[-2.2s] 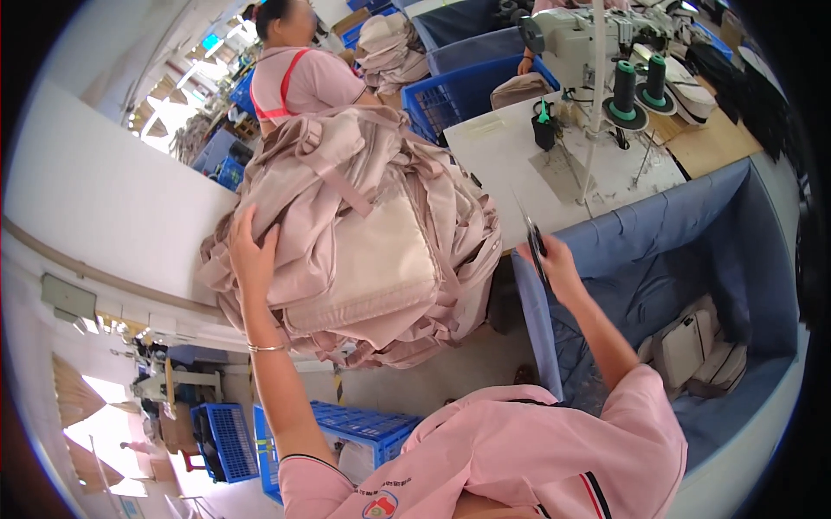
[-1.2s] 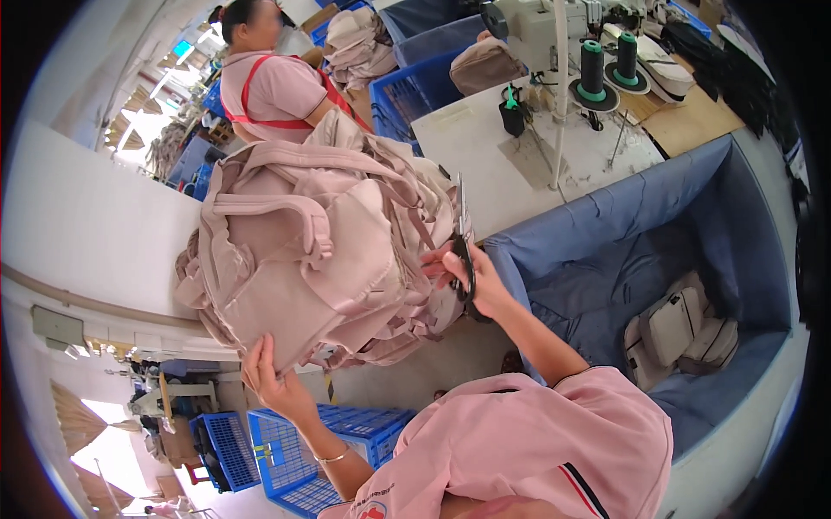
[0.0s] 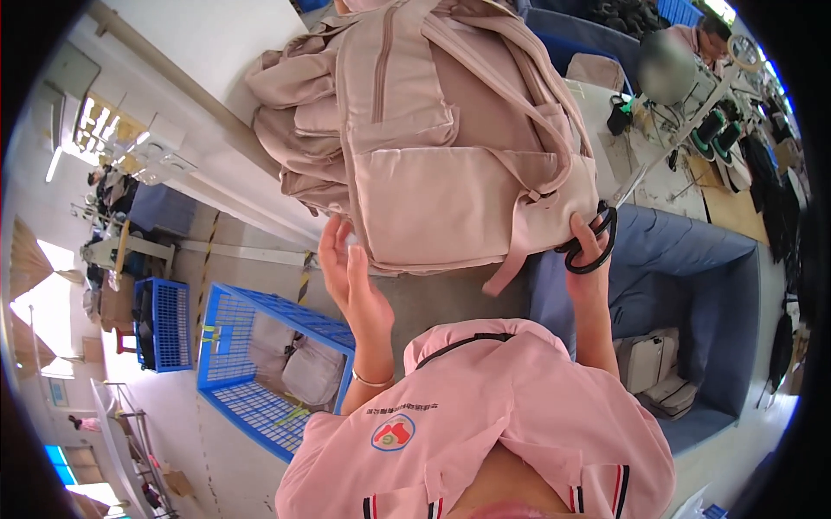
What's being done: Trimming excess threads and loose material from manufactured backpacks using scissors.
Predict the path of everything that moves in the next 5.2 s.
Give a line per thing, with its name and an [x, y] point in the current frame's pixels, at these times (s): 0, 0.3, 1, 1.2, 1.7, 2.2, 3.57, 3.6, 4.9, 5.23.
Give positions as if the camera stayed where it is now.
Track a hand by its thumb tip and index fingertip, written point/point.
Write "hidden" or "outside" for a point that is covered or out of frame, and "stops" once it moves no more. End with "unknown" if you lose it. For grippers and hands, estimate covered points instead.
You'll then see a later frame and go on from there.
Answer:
black-handled scissors: [602, 221] [587, 229] [590, 221] [583, 222] [586, 243] [588, 240] [583, 232] [581, 233] [559, 233] [552, 231]
dusty-pink backpack: [461, 143] [452, 136] [466, 131] [472, 144] [457, 172] [450, 174] [450, 175] [450, 176] [436, 179] [435, 194]
left hand: [389, 264]/[373, 250] [406, 238]/[398, 219] [500, 249]/[533, 224] [509, 283]/[533, 252] [359, 182]/[335, 167] [330, 193]/[329, 177] [329, 194]/[339, 181] [329, 193]/[339, 180] [323, 197]/[338, 186] [319, 211]/[336, 196]
right hand: [576, 217]/[573, 203] [547, 234]/[549, 219] [563, 228]/[557, 226] [546, 240]/[551, 216] [554, 264]/[561, 228] [564, 257]/[588, 237] [559, 256]/[601, 243] [556, 257]/[598, 243] [535, 251]/[574, 260] [529, 249]/[568, 256]

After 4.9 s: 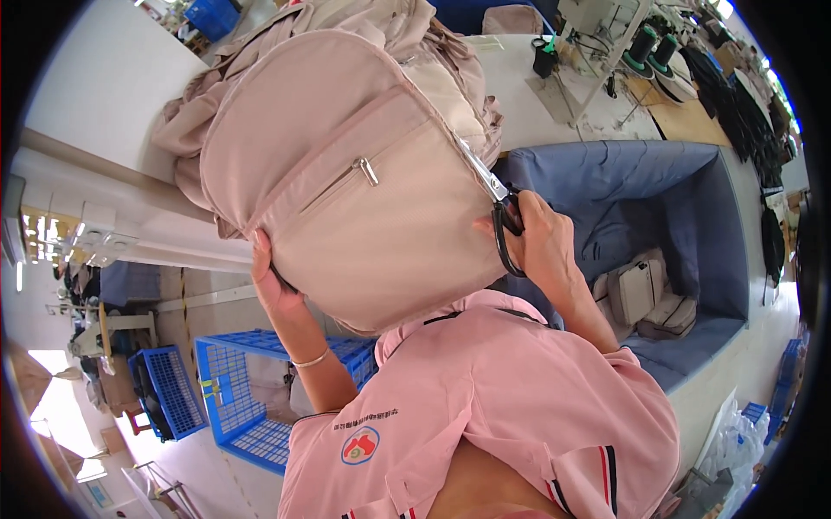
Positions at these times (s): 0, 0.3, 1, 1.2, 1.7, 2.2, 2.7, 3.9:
black-handled scissors: [500, 199] [492, 199] [408, 107] [401, 105] [492, 136] [474, 161] [465, 253] [376, 272]
dusty-pink backpack: [356, 182] [358, 198] [334, 253] [337, 269] [378, 252] [370, 249] [382, 284] [395, 284]
left hand: [255, 234]/[268, 216] [254, 249]/[269, 228] [291, 227]/[280, 207] [323, 227]/[318, 194] [283, 221]/[280, 216] [311, 227]/[306, 227] [310, 236]/[314, 229] [416, 384]/[413, 383]
right hand: [479, 224]/[524, 222] [472, 225]/[516, 220] [380, 160]/[402, 95] [381, 164]/[399, 125] [456, 171]/[479, 152] [480, 199]/[492, 147] [463, 277]/[469, 253] [384, 271]/[382, 268]

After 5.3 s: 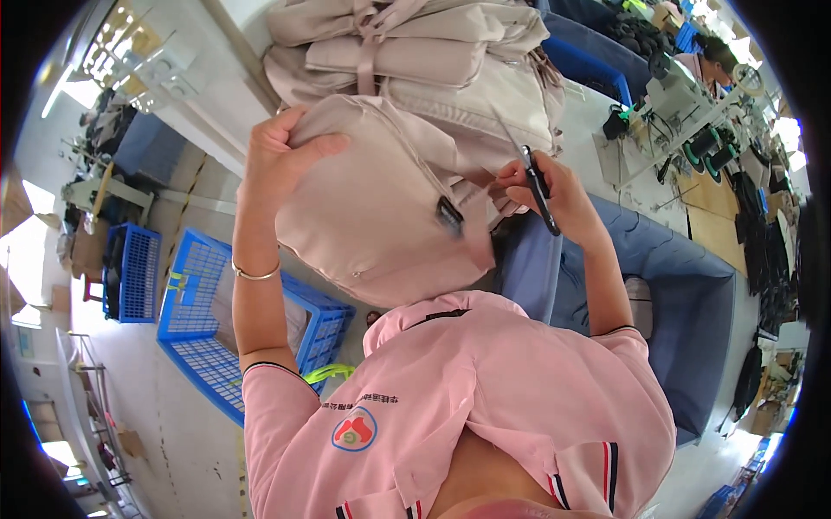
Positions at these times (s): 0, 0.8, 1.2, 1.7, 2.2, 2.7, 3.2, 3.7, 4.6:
black-handled scissors: [531, 169] [473, 187] [453, 179] [466, 184] [380, 210] [363, 244] [461, 249] [533, 250] [550, 184]
dusty-pink backpack: [379, 201] [390, 177] [376, 173] [302, 226] [185, 318] [213, 322] [236, 319] stops
dusty-pink backpack: [344, 18] [344, 18] [344, 18] [344, 18] [344, 18] [344, 18] [344, 18] outside [406, 108]
left hand: [341, 138]/[332, 123] [359, 109]/[356, 87] [338, 106]/[338, 87] [232, 204]/[229, 188] [135, 358]/[135, 359] [215, 344]/[216, 348] [325, 64]/[329, 48] outside [351, 225]/[338, 207]
right hand: [511, 191]/[522, 183] [454, 227]/[489, 181] [432, 217]/[472, 183] [427, 203]/[451, 184] [367, 228]/[381, 215] [358, 262]/[370, 239] [438, 264]/[470, 249] [513, 262]/[539, 257] [526, 188]/[519, 185]

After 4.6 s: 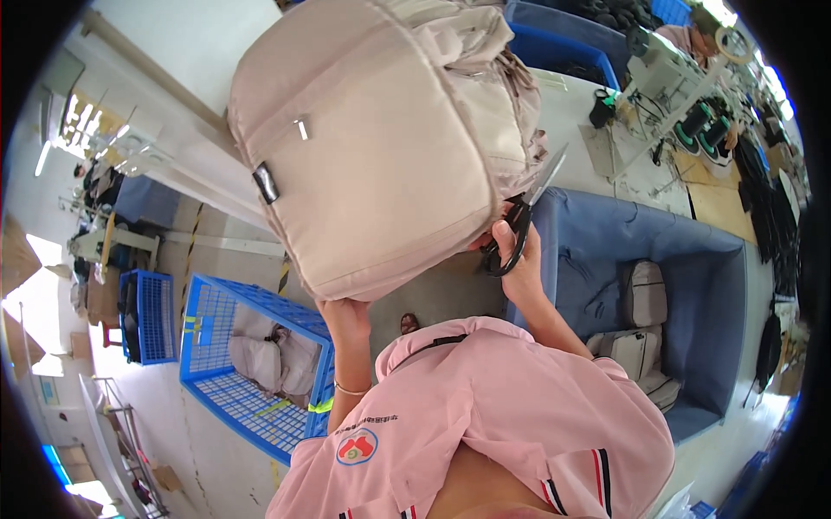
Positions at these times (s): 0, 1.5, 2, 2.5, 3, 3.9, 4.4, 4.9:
black-handled scissors: [522, 210] [499, 208] [494, 206] [486, 206] [489, 204] [508, 210] [475, 223] [477, 237]
dusty-pink backpack: [366, 153] [369, 170] [363, 170] [362, 170] [361, 171] [333, 204] [339, 269] [331, 221]
left hand: [336, 275]/[322, 257] [313, 265]/[313, 242] [316, 264]/[316, 241] [319, 263]/[321, 240] [320, 262]/[323, 241] [291, 306]/[271, 289] [207, 274]/[206, 236] [274, 160]/[295, 143]
right hand: [495, 221]/[492, 214] [465, 243]/[514, 215] [462, 238]/[509, 218] [456, 233]/[503, 226] [456, 231]/[505, 229] [480, 211]/[502, 227] [452, 265]/[453, 228] [440, 269]/[450, 232]

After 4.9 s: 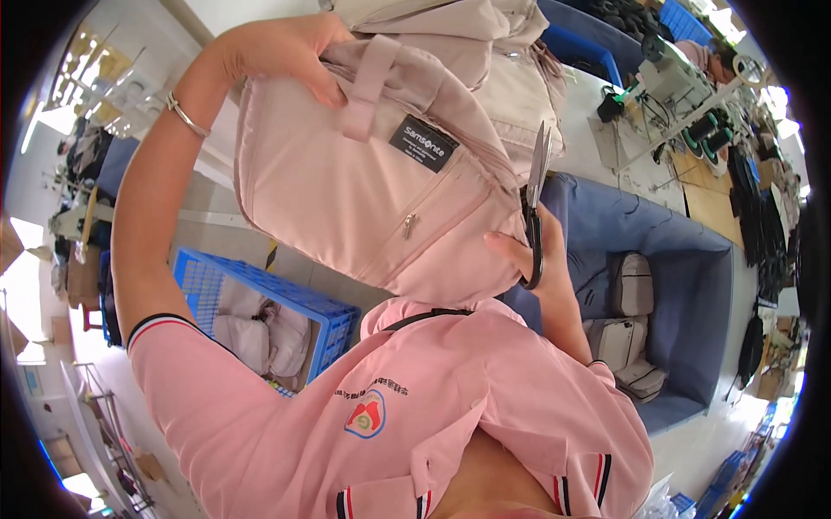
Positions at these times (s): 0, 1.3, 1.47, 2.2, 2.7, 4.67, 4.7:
black-handled scissors: [531, 208] [524, 180] [518, 179] [521, 183] [468, 172] [678, 229] [668, 215]
dusty-pink backpack: [383, 175] [399, 180] [400, 178] [395, 178] [308, 232] hidden hidden
left hand: [330, 98]/[352, 86] [356, 78]/[355, 71] [360, 77]/[357, 72] [363, 73]/[361, 75] [215, 233]/[215, 225] outside outside
right hand: [494, 236]/[502, 201] [522, 209]/[553, 182] [513, 205]/[548, 184] [499, 199]/[519, 192] [439, 191]/[449, 185] [685, 288]/[659, 282] [676, 257]/[643, 255]

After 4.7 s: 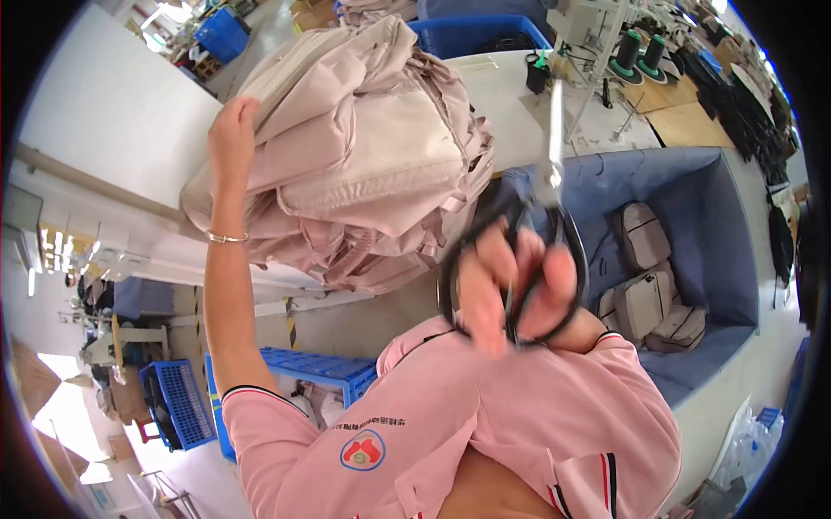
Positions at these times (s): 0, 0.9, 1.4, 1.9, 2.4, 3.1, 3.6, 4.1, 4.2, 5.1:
black-handled scissors: [543, 218] [511, 211] [475, 229] [476, 229] [455, 156] [461, 229] [454, 223] [454, 214] [453, 213] [461, 217]
dusty-pink backpack: [316, 110] [323, 233] [305, 226] [315, 219] [319, 219] [319, 215] [316, 213] [319, 210] stops
left hand: [251, 103]/[248, 102] [319, 310]/[323, 303] [297, 321]/[285, 308] [341, 320]/[334, 302] [346, 326]/[341, 305] [345, 324]/[352, 303] [348, 326]/[354, 302] stops
right hand: [574, 264]/[516, 286] [489, 223]/[475, 220] [432, 259]/[437, 247] [455, 254]/[486, 244] [420, 173]/[436, 165] [432, 259]/[490, 235] [429, 251]/[476, 248] [426, 240]/[476, 231] [425, 239]/[477, 231] [434, 241]/[480, 249]

